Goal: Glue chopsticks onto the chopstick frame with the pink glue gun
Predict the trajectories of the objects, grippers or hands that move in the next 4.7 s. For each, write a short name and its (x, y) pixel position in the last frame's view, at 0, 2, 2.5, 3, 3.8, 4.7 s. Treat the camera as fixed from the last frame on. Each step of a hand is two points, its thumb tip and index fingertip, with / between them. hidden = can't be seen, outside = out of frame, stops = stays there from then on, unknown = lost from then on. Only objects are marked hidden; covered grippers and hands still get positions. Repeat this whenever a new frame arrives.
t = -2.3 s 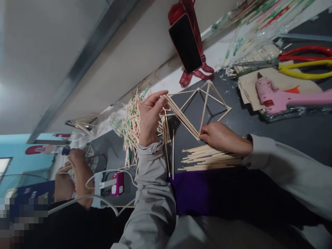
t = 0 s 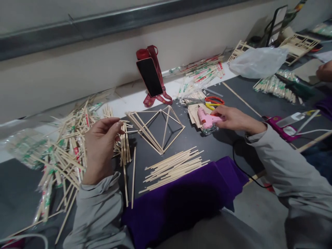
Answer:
pink glue gun: (209, 120) (151, 87) (150, 89) stops
left hand: (123, 124)/(120, 120) (128, 118)/(128, 116) stops
right hand: (216, 123)/(210, 117) (148, 93)/(154, 106) unknown

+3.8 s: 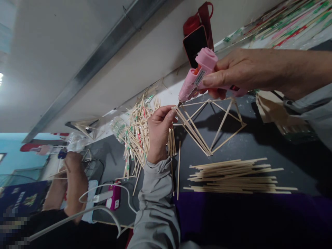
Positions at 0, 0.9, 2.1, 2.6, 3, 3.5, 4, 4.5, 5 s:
pink glue gun: (204, 73) (204, 72) (204, 73) (299, 39) hidden (296, 115) (299, 126) stops

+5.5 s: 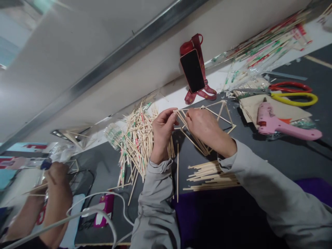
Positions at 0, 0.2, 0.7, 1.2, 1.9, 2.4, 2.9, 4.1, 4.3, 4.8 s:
right hand: (189, 116)/(189, 120) (187, 116)/(187, 119) (186, 116)/(185, 119) stops

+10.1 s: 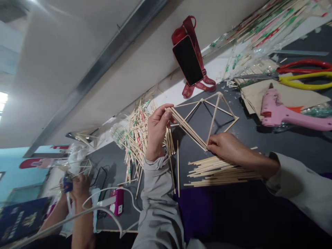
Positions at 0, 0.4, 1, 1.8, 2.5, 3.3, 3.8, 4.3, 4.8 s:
pink glue gun: (280, 113) (280, 113) (280, 113) (280, 113) (280, 113) (300, 101) (274, 54) (189, 86) (190, 85)
left hand: (171, 110)/(173, 106) (171, 109)/(172, 106) (172, 109)/(173, 106) (167, 119)/(166, 118) (171, 111)/(166, 104) (176, 113)/(171, 105) (176, 113)/(169, 103) (175, 113)/(171, 106) (176, 113)/(168, 105)
right hand: (208, 146)/(209, 150) (208, 145)/(208, 150) (208, 146)/(208, 150) (208, 145)/(207, 149) (227, 138)/(225, 142) (304, 112)/(298, 101) (269, 68)/(238, 87) (186, 100)/(190, 107) (186, 98)/(196, 107)

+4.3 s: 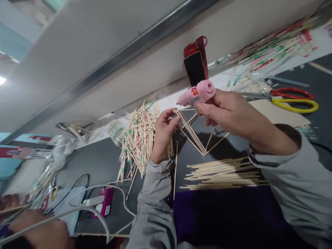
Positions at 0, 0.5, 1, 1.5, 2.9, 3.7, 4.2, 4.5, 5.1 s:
pink glue gun: (200, 95) (201, 93) (209, 84) (211, 83) hidden (262, 38) hidden (246, 54) (200, 88)
left hand: (181, 117)/(178, 110) (182, 117)/(175, 108) (199, 114)/(194, 100) (190, 110)/(187, 115) (217, 80)/(219, 83) (206, 90)/(211, 83) (199, 90)/(206, 78) (180, 78)/(179, 79) (182, 117)/(173, 102)
right hand: (197, 106)/(199, 113) (197, 104)/(204, 113) (200, 91)/(203, 105) (203, 88)/(203, 100) unknown

